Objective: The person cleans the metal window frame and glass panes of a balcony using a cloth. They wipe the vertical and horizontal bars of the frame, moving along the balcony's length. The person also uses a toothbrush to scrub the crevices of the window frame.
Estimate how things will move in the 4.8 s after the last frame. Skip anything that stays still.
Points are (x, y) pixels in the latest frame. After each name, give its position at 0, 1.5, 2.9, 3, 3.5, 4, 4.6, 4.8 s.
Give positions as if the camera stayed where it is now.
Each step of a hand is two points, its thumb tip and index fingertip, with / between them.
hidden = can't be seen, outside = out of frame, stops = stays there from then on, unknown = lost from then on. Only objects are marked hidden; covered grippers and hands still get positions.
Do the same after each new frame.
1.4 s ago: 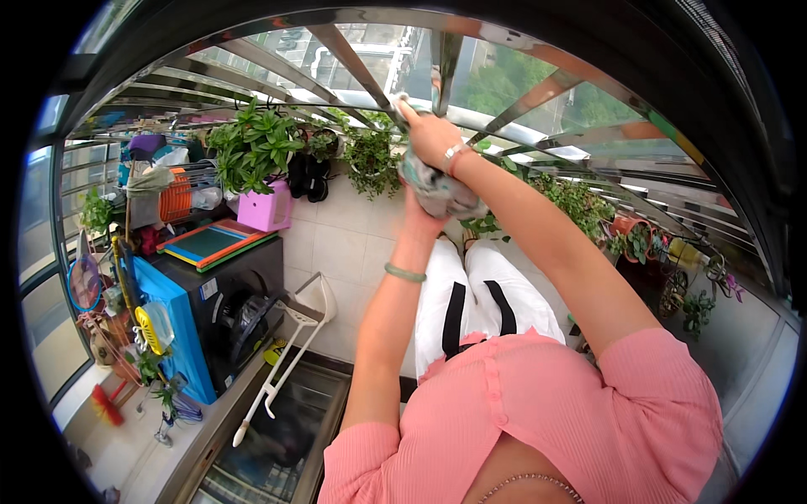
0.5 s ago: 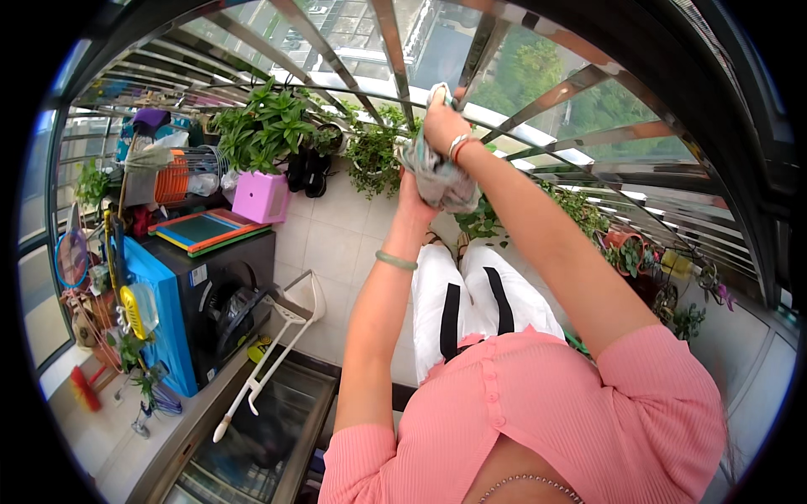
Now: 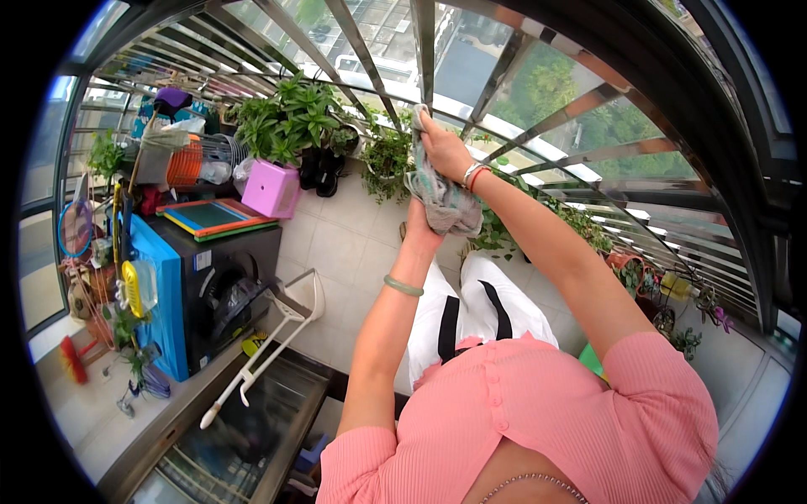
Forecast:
white cloth with teal stripes: (441, 195) (411, 178) (389, 162) (378, 149) (383, 153) (383, 154) (262, 158) (241, 151)
left hand: (422, 179)/(441, 173) (398, 156)/(418, 154) (370, 145)/(392, 139) (356, 136)/(378, 128) (366, 136)/(388, 131) (359, 142)/(379, 133) (238, 156)/(260, 133) (215, 151)/(234, 130)
right hand: (425, 135)/(423, 112) (412, 123)/(422, 90) (375, 109)/(375, 80) (363, 94)/(364, 68) (375, 96)/(380, 69) (353, 99)/(342, 85) (239, 97)/(233, 82) (222, 100)/(229, 75)

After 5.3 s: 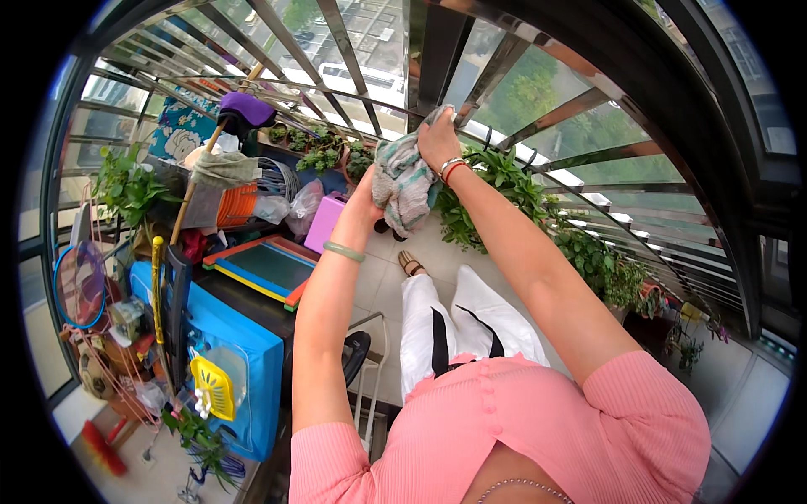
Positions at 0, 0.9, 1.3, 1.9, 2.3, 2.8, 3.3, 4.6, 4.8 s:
white cloth with teal stripes: (405, 180) (394, 186) (416, 181) (407, 180) (367, 177) (360, 169) (364, 163) (350, 152) (348, 152)
left hand: (388, 154)/(408, 154) (374, 171)/(389, 168) (418, 153)/(427, 164) (406, 154)/(417, 165) (358, 153)/(376, 155) (350, 149)/(371, 149) (351, 141)/(372, 140) (335, 130)/(355, 128) (337, 129)/(356, 127)
right hand: (426, 123)/(451, 108) (408, 130)/(417, 109) (462, 135)/(476, 120) (458, 143)/(463, 128) (396, 128)/(406, 101) (381, 111)/(384, 87) (384, 107)/(385, 81) (349, 95)/(354, 77) (350, 97)/(348, 76)

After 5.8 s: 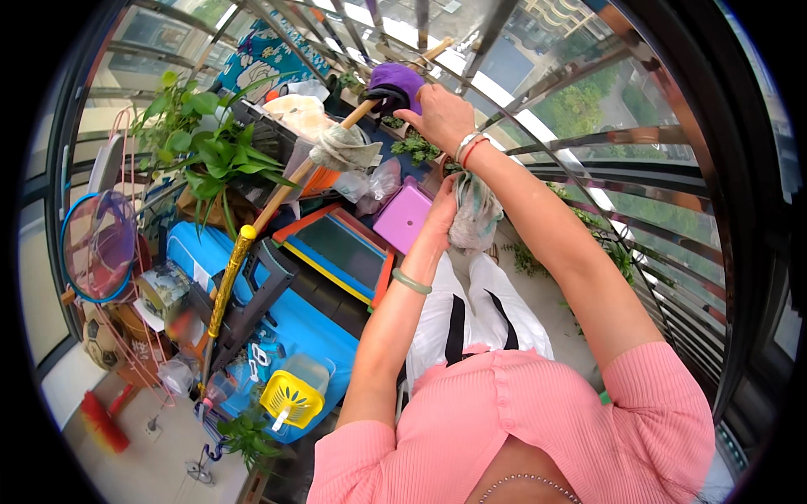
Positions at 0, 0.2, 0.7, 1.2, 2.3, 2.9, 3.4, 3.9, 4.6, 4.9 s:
white cloth with teal stripes: (474, 212) (462, 221) (411, 213) (379, 184) (335, 214) (323, 225) (351, 219) (390, 209) (414, 219) (449, 201)
pale green rag: (343, 149) (343, 149) (345, 147) (341, 138) (329, 150) (322, 172) (312, 174) (300, 182) stops
purple cloth: (396, 86) (396, 86) (396, 86) (396, 86) (396, 86) (396, 86) (396, 86) (383, 89) (353, 133) (349, 133)
left hand: (467, 179)/(471, 174) (453, 185)/(464, 183) (376, 190)/(380, 184) (351, 150)/(354, 146) (297, 213)/(300, 195) (295, 224)/(291, 213) (327, 212)/(319, 201) (366, 194)/(362, 180) (389, 195)/(393, 181) (420, 177)/(439, 157)
right hand: (406, 111)/(423, 106) (348, 151)/(357, 135) (348, 137)/(353, 120) (344, 120)/(351, 123) (364, 88)/(366, 92) (360, 113)/(367, 112) (353, 127)/(360, 122) (384, 88)/(392, 78) (386, 126)/(387, 127) (473, 150)/(466, 166)

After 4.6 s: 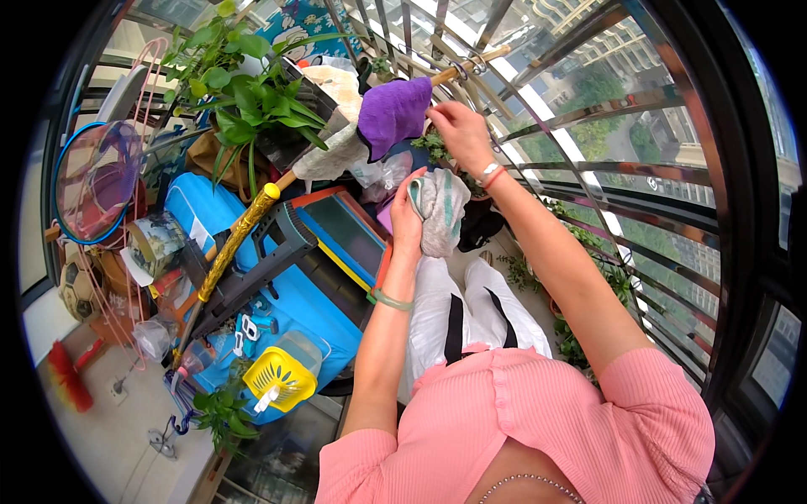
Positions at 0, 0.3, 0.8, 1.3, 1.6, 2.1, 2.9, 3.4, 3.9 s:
white cloth with teal stripes: (439, 210) (477, 199) (521, 190) (515, 180) (520, 185) (519, 182) (492, 165) (490, 155) (489, 153)
left hand: (419, 183)/(424, 170) (459, 169)/(477, 155) (506, 171)/(519, 174) (508, 146)/(525, 145) (513, 153)/(530, 153) (510, 146)/(529, 150) (470, 129)/(499, 127) (468, 122)/(499, 122) (467, 116)/(497, 119)
right hand: (431, 114)/(431, 115) (508, 154)/(497, 169) (540, 132)/(546, 133) (510, 116)/(523, 100) (520, 116)/(524, 106) (523, 111)/(525, 102) (493, 97)/(503, 70) (496, 90)/(502, 73) (494, 86)/(495, 72)

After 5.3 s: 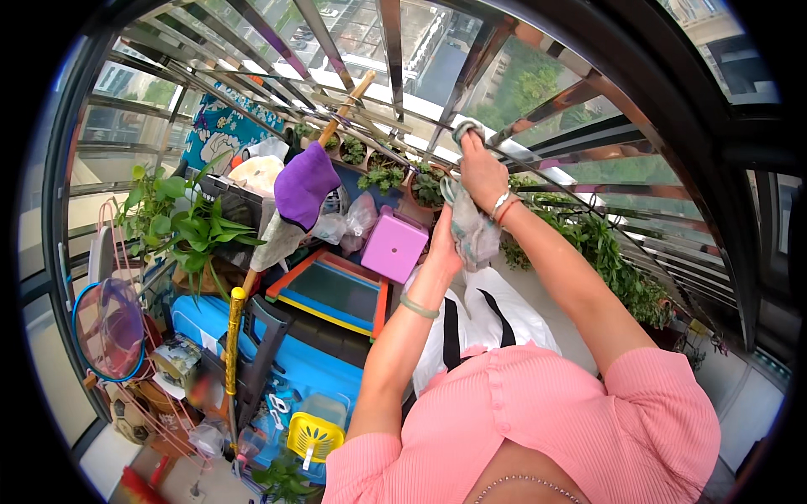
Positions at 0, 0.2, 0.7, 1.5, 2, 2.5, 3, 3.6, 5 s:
white cloth with teal stripes: (470, 224) (475, 214) (484, 224) (346, 157) (330, 131) (307, 130) (314, 131) (292, 118) (233, 100)
left hand: (447, 196)/(474, 191) (453, 183)/(480, 181) (462, 199)/(485, 195) (292, 148)/(316, 125) (283, 118)/(304, 102) (264, 123)/(282, 107) (269, 125)/(291, 110) (251, 125)/(264, 110) (226, 97)/(212, 104)
right hand: (466, 159)/(464, 135) (469, 147)/(468, 129) (477, 159)/(477, 144) (316, 106)/(321, 92) (310, 99)/(319, 96) (287, 92)/(294, 68) (290, 93)/(294, 81) (264, 89)/(264, 68) (234, 79)/(235, 60)

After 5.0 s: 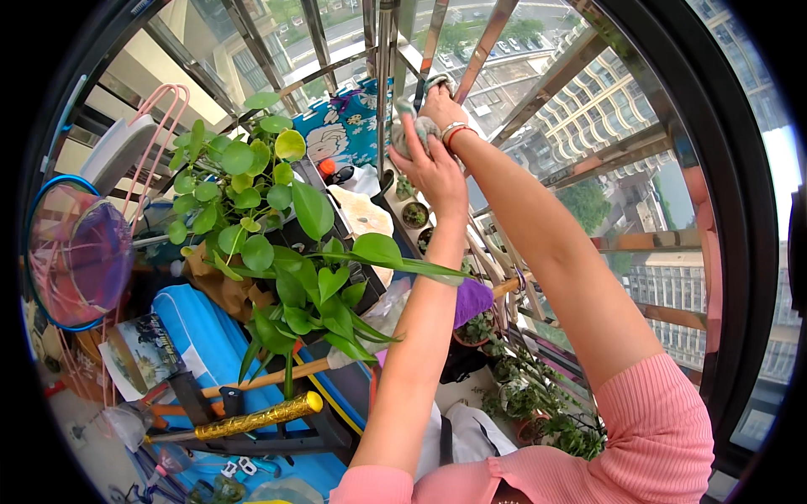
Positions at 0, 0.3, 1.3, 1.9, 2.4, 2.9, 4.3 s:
white cloth with teal stripes: (416, 131) (407, 120) (422, 135) (392, 135) (388, 125) (353, 141) (525, 145)
left hand: (433, 136)/(405, 120) (423, 127)/(403, 108) (421, 140)/(409, 130) (409, 168)/(376, 154) (402, 162)/(377, 145) (391, 165)/(369, 149) (478, 82)/(497, 56)
right hand: (425, 104)/(439, 84) (422, 92)/(436, 79) (399, 79)/(405, 68) (371, 73)/(364, 57) (363, 60)/(352, 51) (320, 77)/(312, 67) (558, 168)/(515, 122)

